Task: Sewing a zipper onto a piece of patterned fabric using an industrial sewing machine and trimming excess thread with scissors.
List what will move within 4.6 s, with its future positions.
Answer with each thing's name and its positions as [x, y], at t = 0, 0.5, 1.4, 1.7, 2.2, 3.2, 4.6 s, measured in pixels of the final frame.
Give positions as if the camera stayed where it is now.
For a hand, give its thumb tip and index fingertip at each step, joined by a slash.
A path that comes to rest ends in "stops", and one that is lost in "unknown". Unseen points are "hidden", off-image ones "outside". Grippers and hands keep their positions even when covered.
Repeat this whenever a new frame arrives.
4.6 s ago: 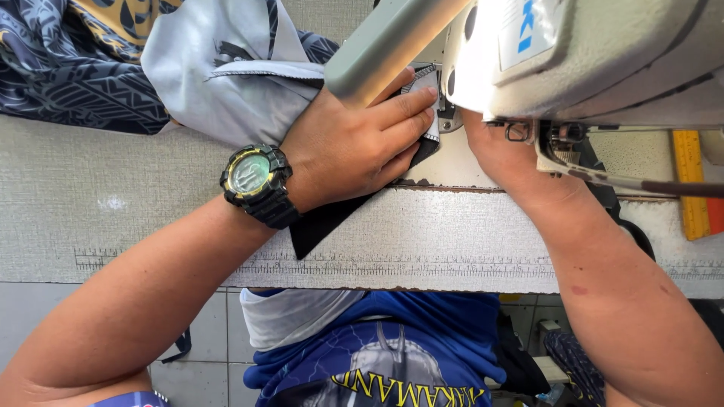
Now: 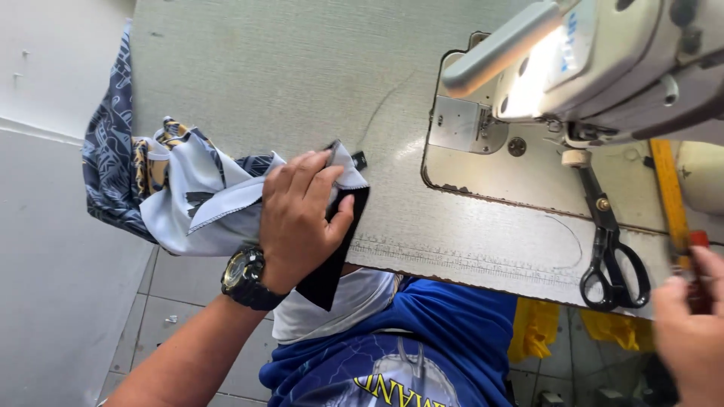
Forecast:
patterned fabric garment with zipper: [209, 198] [198, 199] [199, 189] [202, 185] [216, 179] [216, 177] [250, 193]
red thread snips: [687, 277] [399, 182] [400, 187] [388, 205] [410, 165] [440, 199] hidden
left hand: [348, 195]/[341, 169] [336, 203]/[331, 179] [344, 217]/[347, 199] [349, 231]/[349, 220] [356, 240]/[354, 232] [354, 228]/[361, 211] [353, 261]/[357, 264]
right hand: [648, 280]/[668, 246] [402, 186]/[403, 175] [406, 192]/[407, 172] [386, 195]/[380, 190] [408, 178]/[405, 148] [451, 206]/[450, 188] [383, 278]/[394, 268]

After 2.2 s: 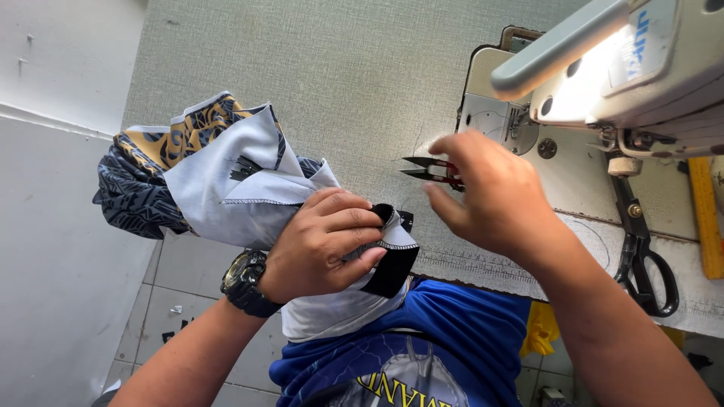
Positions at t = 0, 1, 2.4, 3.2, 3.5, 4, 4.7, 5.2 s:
patterned fabric garment with zipper: [240, 181] [240, 179] [276, 197] [268, 193] [241, 216] [246, 200] [251, 205] [245, 197]
red thread snips: [443, 172] [471, 207] hidden [677, 252] stops
left hand: [384, 248]/[381, 240] [380, 235]/[389, 218] [382, 271]/[385, 274] [428, 162]/[406, 197] [345, 188]/[346, 225] [344, 228]/[347, 236] [340, 253]/[344, 251] [352, 278]/[354, 265]
right hand: [436, 183]/[436, 152] [481, 214]/[481, 196] [411, 288]/[423, 278] [448, 233]/[471, 216] [385, 248]/[373, 229] [375, 270]/[374, 256] [372, 278]/[371, 272] [374, 282]/[375, 281]

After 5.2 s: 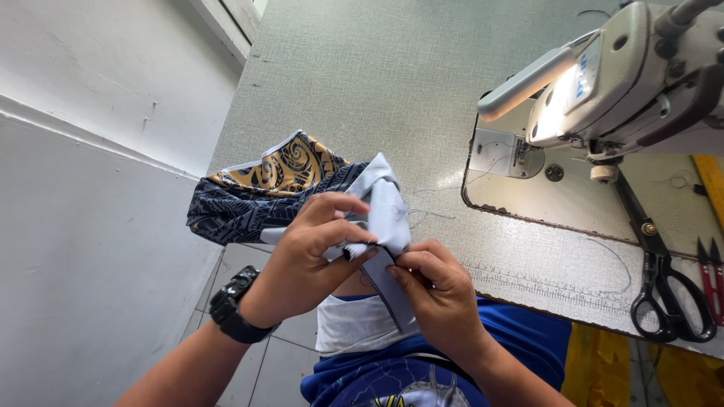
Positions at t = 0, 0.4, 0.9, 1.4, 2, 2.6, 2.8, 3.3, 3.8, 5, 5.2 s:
patterned fabric garment with zipper: [296, 192] [261, 127] [325, 160] [357, 169] [368, 168] [350, 166] [354, 162] [352, 164] [343, 166] [354, 185] [358, 181]
left hand: [371, 256]/[373, 245] [245, 63]/[242, 43] [429, 244]/[425, 234] [451, 264]/[456, 241] [460, 265]/[460, 246] [436, 172]/[431, 153] [443, 164]/[443, 154] [446, 187]/[440, 158] [442, 190]/[437, 161] [498, 224]/[499, 190] [509, 213]/[510, 178]
right hand: [392, 271]/[393, 270] [308, 44]/[315, 57] [432, 203]/[431, 204] [473, 264]/[469, 254] [463, 263]/[465, 253] [456, 265]/[463, 256] [456, 265]/[464, 256] [456, 267]/[464, 256] [480, 264]/[513, 204] [568, 213]/[564, 187] [551, 173]/[575, 177]

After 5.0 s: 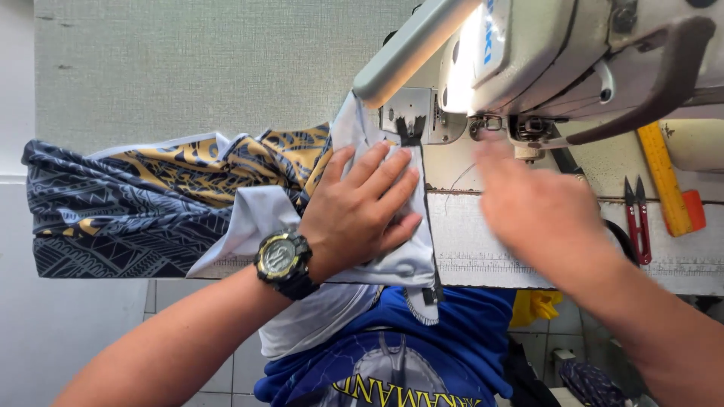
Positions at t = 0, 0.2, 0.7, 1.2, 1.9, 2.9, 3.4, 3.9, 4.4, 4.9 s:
patterned fabric garment with zipper: [232, 203] [237, 195] [241, 189] [246, 182] [249, 176] [245, 170] [246, 171] [248, 178] [278, 177] [291, 176]
left hand: [419, 214]/[415, 173] [431, 198]/[425, 156] [431, 192]/[428, 149] [436, 189]/[435, 144] [437, 186]/[438, 143] [432, 183]/[436, 137] [436, 178]/[438, 134] [435, 183]/[438, 135] [439, 250]/[466, 219] [435, 283]/[442, 222]
right hand: [495, 181]/[490, 146] [474, 136]/[500, 138] [495, 111]/[480, 94] [464, 106]/[480, 81] [467, 102]/[476, 83] [480, 111]/[486, 105] unknown

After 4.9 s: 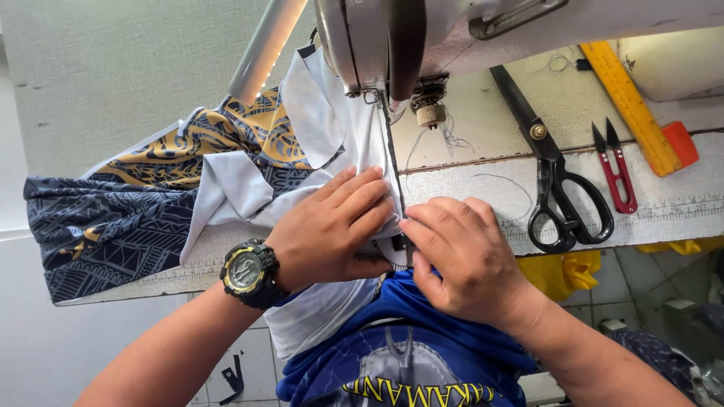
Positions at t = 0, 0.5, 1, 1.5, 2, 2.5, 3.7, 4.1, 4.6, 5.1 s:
patterned fabric garment with zipper: [221, 187] [226, 186] [230, 182] [219, 185] [211, 186] [199, 167] [196, 148] stops
left hand: [392, 269]/[389, 207] [367, 202]/[380, 186] [357, 208]/[379, 186] [373, 211]/[379, 200] [380, 212]/[388, 199] [376, 177]/[376, 163] [371, 153]/[373, 143] [378, 155]/[374, 150] [377, 152]/[376, 150] [386, 172]/[376, 174]
right hand: [416, 248]/[403, 224] [409, 210]/[414, 186] [393, 196]/[387, 196] [412, 227]/[398, 220] [422, 217]/[394, 201] [410, 170]/[387, 165] [391, 148]/[384, 143] [387, 150]/[384, 149] [389, 151]/[389, 153] [394, 166]/[398, 165]

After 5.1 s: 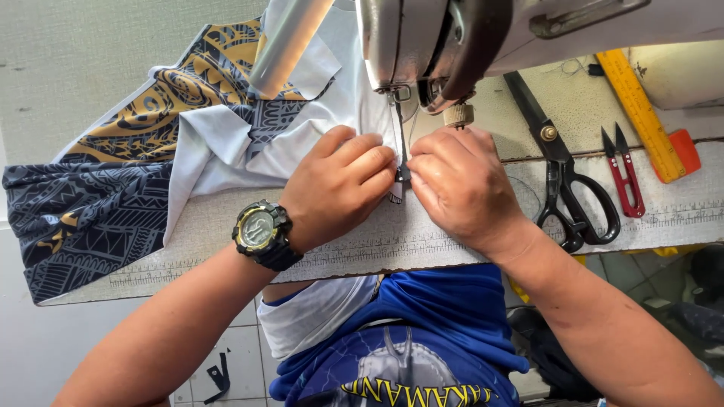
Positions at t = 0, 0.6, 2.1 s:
patterned fabric garment with zipper: [204, 141] [201, 141] [178, 125]
left hand: [401, 173]/[389, 174] [397, 176]/[390, 174] [375, 128]/[373, 124]
right hand: [408, 166]/[411, 166] [405, 175]/[407, 175] [413, 140]/[395, 119]

